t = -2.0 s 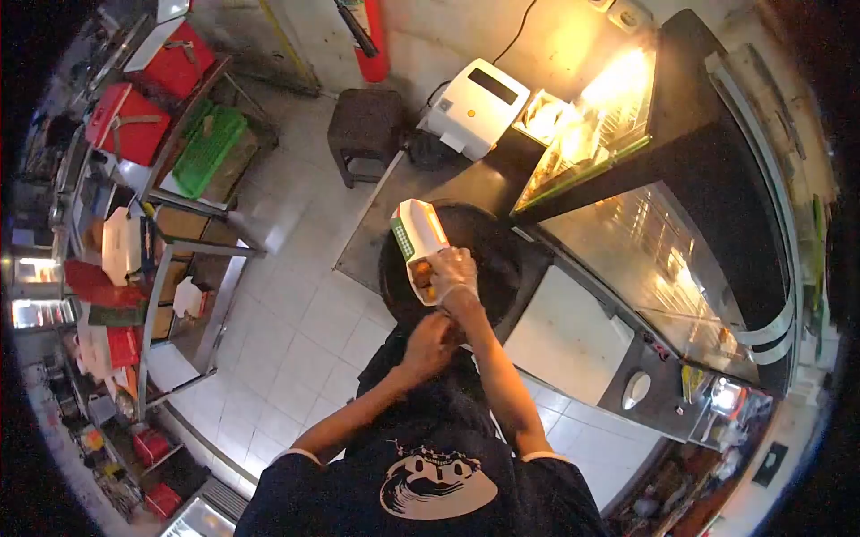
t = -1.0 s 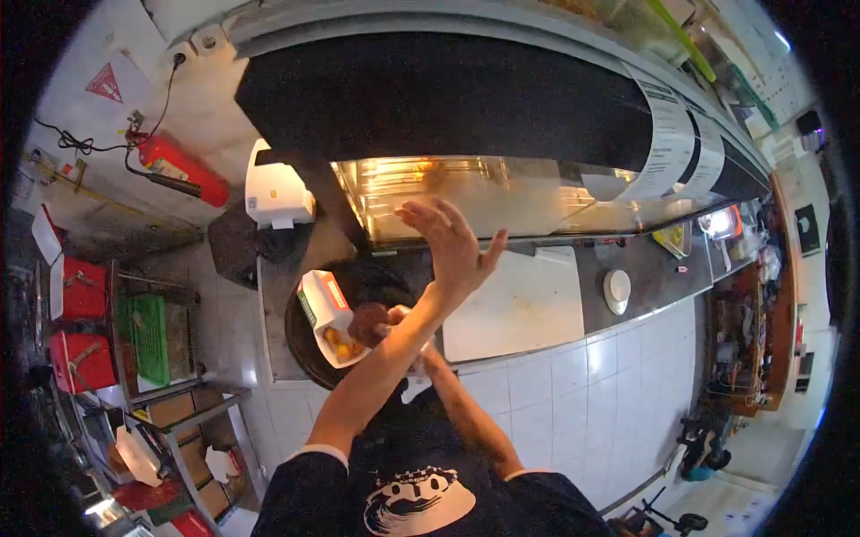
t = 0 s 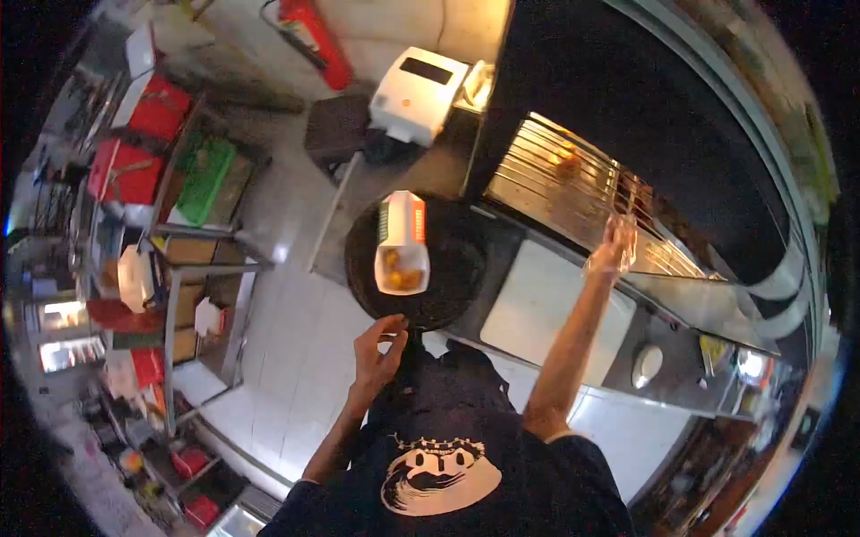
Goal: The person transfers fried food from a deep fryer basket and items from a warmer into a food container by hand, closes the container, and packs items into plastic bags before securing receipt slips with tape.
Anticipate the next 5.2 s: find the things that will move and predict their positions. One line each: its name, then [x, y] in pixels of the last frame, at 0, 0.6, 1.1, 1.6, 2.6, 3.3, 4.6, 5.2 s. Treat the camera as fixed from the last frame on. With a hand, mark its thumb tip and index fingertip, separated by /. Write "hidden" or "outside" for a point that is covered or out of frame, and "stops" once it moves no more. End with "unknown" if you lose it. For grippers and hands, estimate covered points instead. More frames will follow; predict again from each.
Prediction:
white and orange takeaway box: [402, 244] [404, 239] [469, 321] [654, 405] [717, 382] stops
warmer's sliding glass door: [699, 303] [699, 303] [699, 303] [699, 303] [699, 303] [699, 303] [653, 251] hidden
left hand: [404, 331]/[400, 315] [380, 269]/[378, 264] [453, 368]/[459, 355] [645, 427]/[647, 423] [720, 451]/[721, 441] [656, 409]/[658, 389] [665, 281]/[639, 256] [715, 411]/[713, 407]
right hand: [627, 233]/[626, 225] [407, 269]/[407, 264] [553, 389]/[556, 381] [613, 486]/[612, 482] [732, 397]/[736, 391] [645, 408]/[643, 397] [666, 401]/[660, 394] [689, 444]/[687, 441]

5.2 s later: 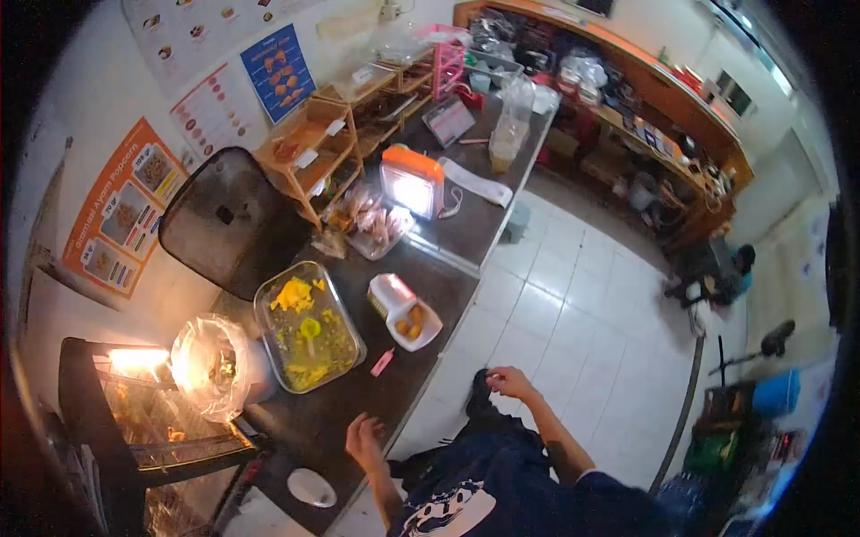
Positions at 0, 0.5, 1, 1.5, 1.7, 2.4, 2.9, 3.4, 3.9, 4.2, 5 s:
white and orange takeaway box: [404, 311] [404, 311] [404, 311] [404, 311] [404, 311] [404, 311] [404, 311] [420, 275] [424, 269] [424, 269] [437, 272]
green and orange sauce sachet: hidden hidden hidden hidden hidden [360, 356] [438, 357] stops
left hand: [365, 422]/[365, 415] [373, 187]/[371, 187] [327, 193]/[320, 190] [342, 183]/[334, 176] [344, 186]/[340, 180] [395, 258]/[387, 262] [419, 349]/[403, 358] [440, 301]/[437, 301] [471, 261]/[466, 264] [488, 309]/[483, 314] [404, 275]/[419, 275]
right hand: [488, 381]/[488, 375] [586, 313]/[583, 313] [614, 315]/[612, 326] [608, 273]/[606, 284] [599, 278]/[597, 287] [537, 229]/[535, 232] [448, 263]/[445, 267] [422, 253]/[421, 243] [491, 198]/[489, 197] [437, 236]/[435, 234] [439, 236]/[426, 231]

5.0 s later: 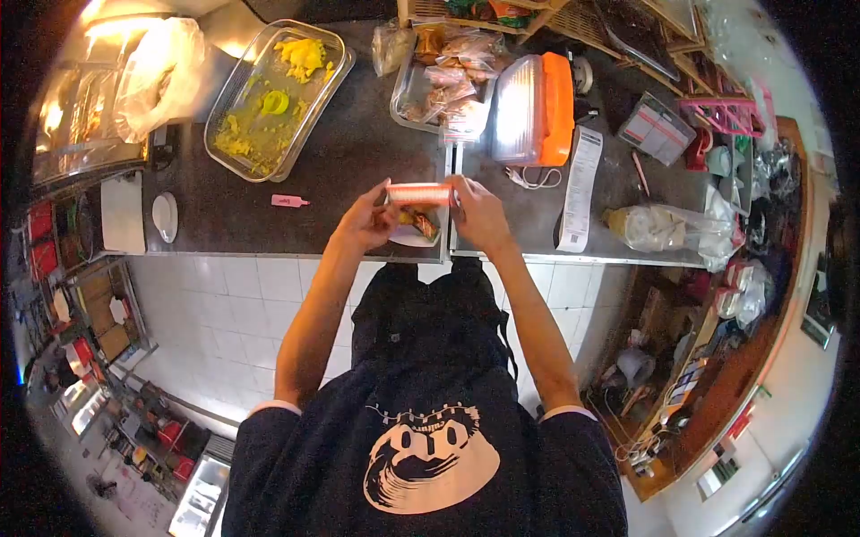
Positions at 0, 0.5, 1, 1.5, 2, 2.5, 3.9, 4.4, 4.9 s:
white and orange takeaway box: [418, 212] [412, 218] [422, 218] [429, 219] [430, 221] [428, 219] [476, 259] [459, 293] [490, 234]
left hand: [382, 178]/[392, 197] [391, 214]/[386, 217] [402, 223]/[401, 218] [409, 222]/[410, 216] [413, 228]/[405, 216] [407, 225]/[408, 219] [472, 258]/[475, 248] [449, 294]/[455, 284] [473, 239]/[490, 223]
right hand: [456, 203]/[452, 183] [453, 232]/[450, 215] [443, 231]/[448, 219] [446, 236]/[454, 221] [446, 237]/[453, 225] [443, 235]/[450, 221] [608, 115]/[612, 110] [592, 128]/[587, 136] [585, 119]/[591, 125]

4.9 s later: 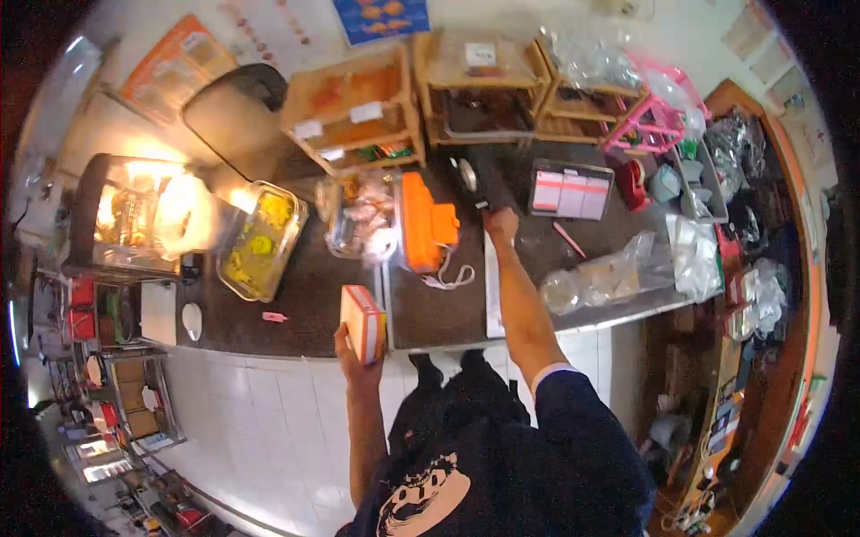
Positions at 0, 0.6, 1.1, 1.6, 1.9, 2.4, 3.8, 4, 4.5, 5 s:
white and orange takeaway box: [363, 324] [346, 307] [361, 311] [336, 313] [336, 313] [336, 313] [336, 307] [340, 309] [337, 314] [336, 335]
long paper receipt: [492, 285] [413, 269] [406, 301] [410, 294] [420, 290] [423, 302] [499, 294] stops
strip of clear tape: [488, 212] hidden hidden hidden hidden hidden [358, 317] [361, 321] [356, 326] hidden
left hand: [340, 326]/[358, 315] [324, 311]/[340, 301] [348, 310]/[356, 305] [383, 315]/[348, 300] [419, 312]/[401, 297] [411, 313]/[398, 300] [346, 305]/[329, 296] [354, 311]/[333, 293] [346, 310]/[339, 306] [338, 323]/[342, 317]
right hand: [483, 210]/[494, 213] [414, 294]/[417, 301] [422, 290]/[424, 297] [422, 291]/[422, 297] [416, 300]/[417, 309] [470, 300]/[473, 310] [357, 315]/[366, 322] [358, 323]/[364, 328] [355, 323]/[359, 319] [373, 341]/[368, 334]

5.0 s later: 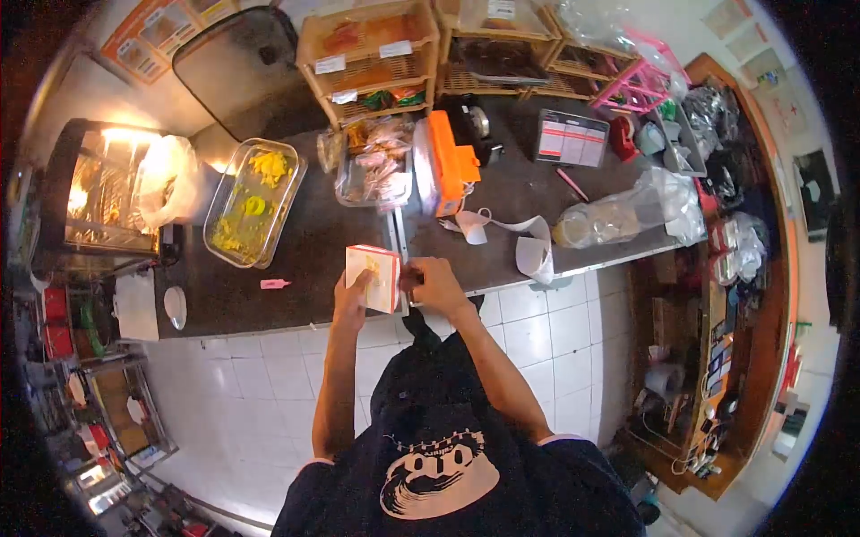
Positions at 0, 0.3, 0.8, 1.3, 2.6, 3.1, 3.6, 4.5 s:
white and orange takeaway box: [372, 278] [428, 285] [605, 290] [727, 200] [690, 198] [662, 212] [644, 202] [637, 200]
clear plastic bag with brown box: [621, 215] [621, 215] [621, 215] [614, 220] [617, 212] [606, 222] [585, 225] [582, 225]
left hand: [365, 270]/[366, 265] [406, 281]/[417, 271] [592, 289]/[578, 276] [658, 187]/[647, 174] [679, 204]/[677, 188] [644, 215]/[640, 200] [642, 228]/[638, 206] [612, 242]/[612, 225]
right hand: [411, 282]/[405, 275] [453, 294]/[454, 290] [604, 301]/[592, 272] [715, 209]/[720, 193] [674, 203]/[678, 174] [691, 205]/[687, 175] [637, 215]/[638, 202] [644, 219]/[643, 204]

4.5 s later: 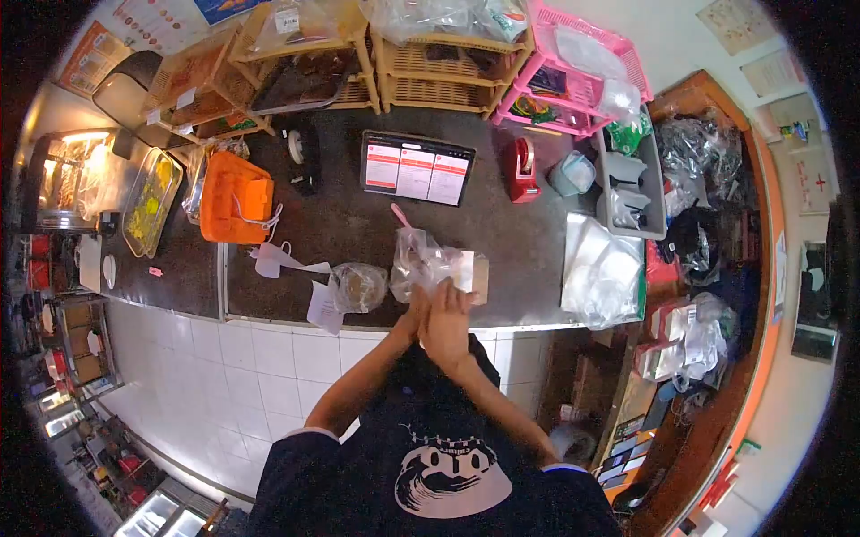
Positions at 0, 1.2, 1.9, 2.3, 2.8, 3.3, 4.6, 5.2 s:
white and orange takeaway box: [450, 273] [462, 377] [476, 362] [449, 292] [448, 293] [448, 294] [444, 294] [441, 302]
clear plastic bag with brown box: [437, 273] [440, 365] [459, 349] [443, 289] [450, 296] [450, 297] [439, 288] [430, 296]
left hand: [445, 309]/[446, 288] [417, 364]/[408, 375] [437, 349]/[438, 361] [457, 294]/[452, 282] [469, 307]/[467, 292] [466, 312]/[475, 297] [466, 291]/[461, 268] [430, 296]/[435, 276]
right hand: [439, 306]/[444, 284] [480, 330]/[436, 310] [501, 335]/[480, 300] [495, 329]/[496, 312] [438, 198]/[424, 176] [431, 216]/[416, 189] [516, 292]/[524, 279] [579, 174]/[582, 173]

